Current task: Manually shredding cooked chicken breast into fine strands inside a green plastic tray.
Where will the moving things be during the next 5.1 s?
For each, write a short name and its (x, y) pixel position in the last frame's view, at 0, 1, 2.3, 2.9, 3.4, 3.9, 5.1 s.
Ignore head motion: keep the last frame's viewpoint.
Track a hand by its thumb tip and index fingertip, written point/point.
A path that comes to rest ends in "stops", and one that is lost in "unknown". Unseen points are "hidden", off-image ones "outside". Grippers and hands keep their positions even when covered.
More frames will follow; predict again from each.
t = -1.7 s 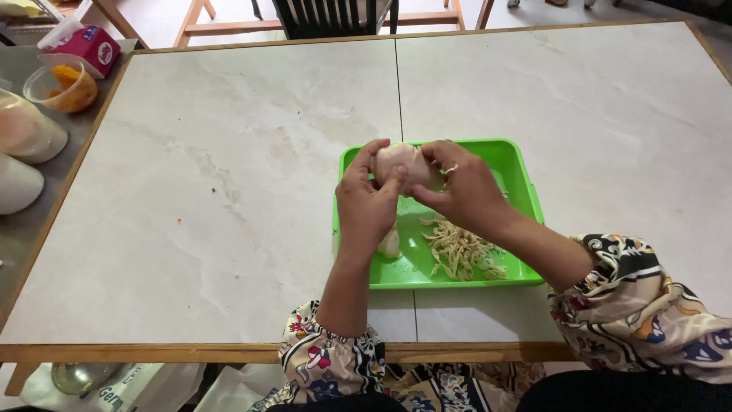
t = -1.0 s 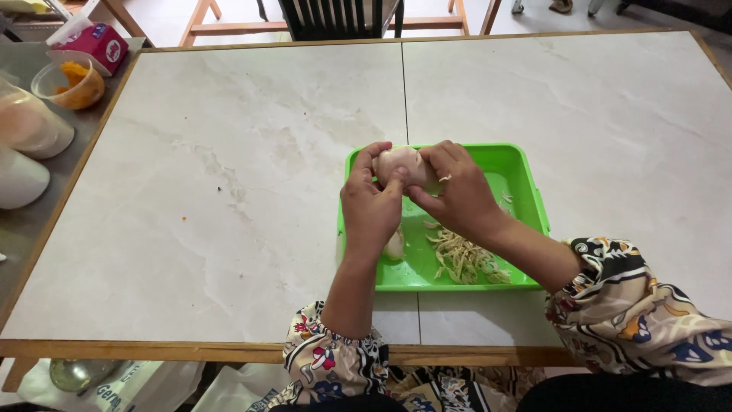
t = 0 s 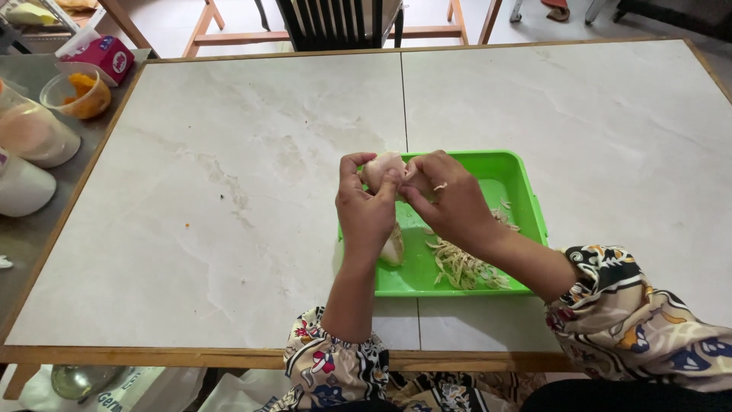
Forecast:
rounded cooked chicken chunk: (385, 171) (383, 170) hidden (396, 189) stops
tapered cooked chicken piece: hidden (422, 178) (466, 210) (432, 214) (482, 191) (483, 205) hidden
left hand: (393, 175)/(375, 160) (383, 166)/(366, 157) (399, 207)/(407, 199) (401, 200)/(401, 183) (481, 199)/(476, 186) (478, 208)/(477, 205) (482, 209)/(480, 207)
right hand: (404, 187)/(409, 173) (408, 196)/(411, 167) (496, 200)/(490, 181) (433, 215)/(433, 207) (472, 212)/(478, 185) (486, 215)/(486, 185) (485, 224)/(484, 216)

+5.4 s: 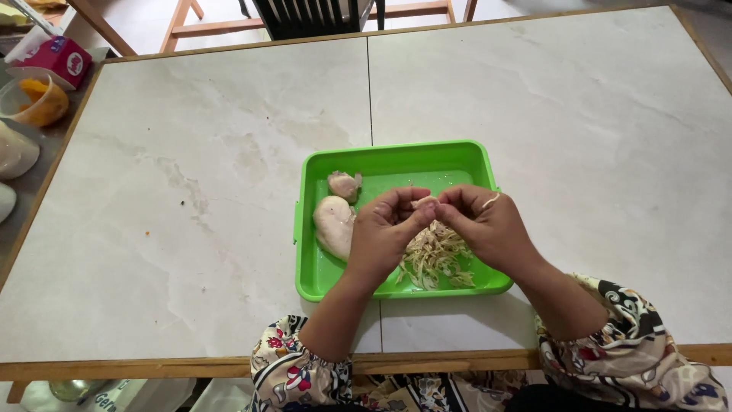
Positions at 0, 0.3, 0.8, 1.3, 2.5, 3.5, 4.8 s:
left hand: (441, 209)/(432, 196) (432, 206)/(428, 212) stops
right hand: (435, 209)/(430, 209) (432, 210)/(432, 214) (434, 215)/(435, 201) (434, 217)/(436, 220) (435, 217)/(433, 211) (448, 196)/(441, 209) (435, 214)/(431, 213)

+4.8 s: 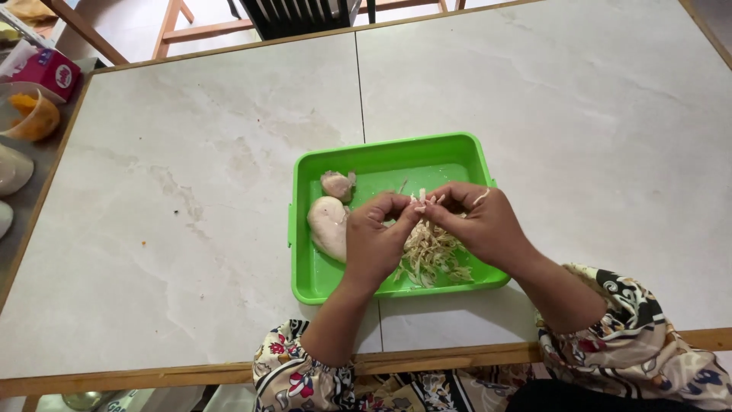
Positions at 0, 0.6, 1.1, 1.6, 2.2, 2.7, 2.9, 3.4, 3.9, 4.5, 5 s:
tapered cooked chicken piece: (379, 199) (379, 199) (379, 199) (379, 199) (379, 199) (379, 199) (379, 199) (379, 199) hidden hidden (377, 214)
small cooked chicken strip: (423, 203) (418, 196) (398, 190) (424, 205) (423, 205) (428, 200) (428, 205) (427, 200) (391, 188) hidden hidden
left hand: (422, 205)/(418, 208) (419, 200)/(416, 198) (401, 196)/(408, 200) (424, 209)/(424, 214) (419, 207)/(419, 212) (434, 214)/(425, 207) (431, 211)/(428, 212) (432, 216)/(423, 192) (397, 195)/(400, 204) (418, 211)/(419, 209) (374, 243)/(362, 228)
right hand: (426, 210)/(422, 210) (425, 203)/(421, 210) (446, 180)/(444, 186) (428, 214)/(428, 217) (428, 210)/(430, 213) (435, 207)/(435, 207) (434, 212)/(434, 215) (432, 204)/(426, 204) (459, 187)/(467, 176) (469, 215)/(460, 207) (389, 218)/(373, 210)

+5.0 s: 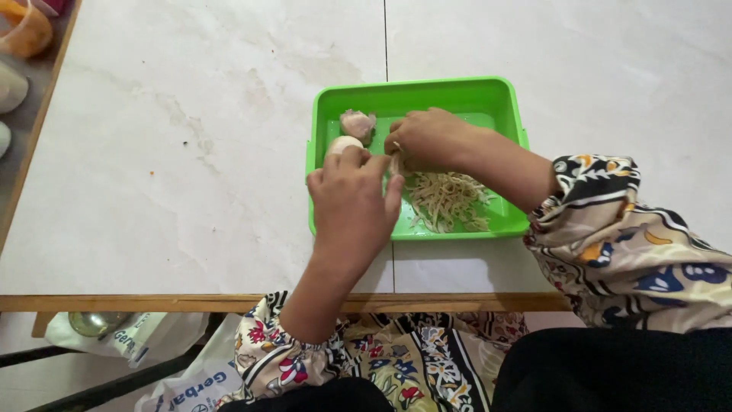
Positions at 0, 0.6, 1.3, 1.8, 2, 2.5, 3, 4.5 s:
tapered cooked chicken piece: (397, 158) (420, 133) (431, 127) (419, 119) (421, 107) (476, 67) hidden (416, 105)
pale cooked chicken strip: hidden hidden hidden hidden hidden (393, 146) (442, 111) (439, 152)
left hand: (398, 182)/(386, 166) (425, 142)/(412, 135) (430, 128)/(431, 127) (417, 117)/(417, 131) (406, 113)/(410, 122) (392, 130)/(381, 113) (455, 122)/(452, 106) (463, 148)/(460, 144)
right hand: (409, 162)/(393, 154) (419, 140)/(420, 134) (424, 144)/(429, 150) (417, 134)/(423, 144) (416, 127)/(424, 130) (466, 89)/(479, 98) (451, 130)/(449, 120) (465, 141)/(465, 152)

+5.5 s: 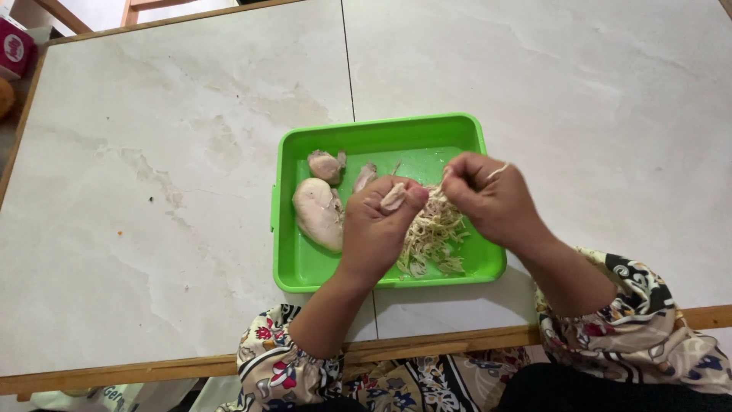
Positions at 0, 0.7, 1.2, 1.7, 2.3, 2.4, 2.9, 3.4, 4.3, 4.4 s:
pale cooked chicken strip: (395, 197) (435, 225) (418, 194) (421, 179) (420, 187) (391, 187) (395, 197) (380, 190) (399, 202) (400, 203)
left hand: (430, 186)/(424, 193) (454, 212)/(450, 206) (417, 207)/(413, 186) (432, 185)/(418, 172) (422, 196)/(413, 177) (390, 187)/(393, 163) (424, 181)/(417, 179) (410, 177)/(411, 175) (426, 193)/(425, 193) (429, 196)/(428, 195)
right hand: (442, 181)/(441, 189) (431, 218)/(432, 204) (424, 202)/(428, 192) (425, 201)/(423, 192) (431, 193)/(432, 198) (460, 165)/(459, 169) (427, 189)/(428, 190) (437, 176)/(444, 176) (430, 195)/(435, 197) (433, 197)/(438, 198)

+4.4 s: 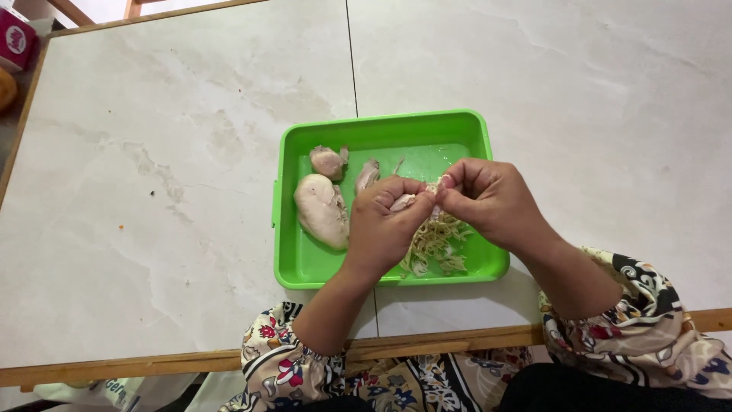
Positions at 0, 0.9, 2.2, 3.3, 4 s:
pale cooked chicken strip: (404, 201) (370, 192) (365, 193) (403, 205) (399, 203)
left hand: (433, 194)/(432, 193) (399, 176)/(404, 176) (396, 177)/(401, 179) (431, 189)/(429, 196) (427, 193)/(427, 196)
right hand: (437, 196)/(442, 197) (457, 167)/(455, 182) (458, 176)/(462, 188) (436, 196)/(438, 199) (440, 191)/(441, 196)

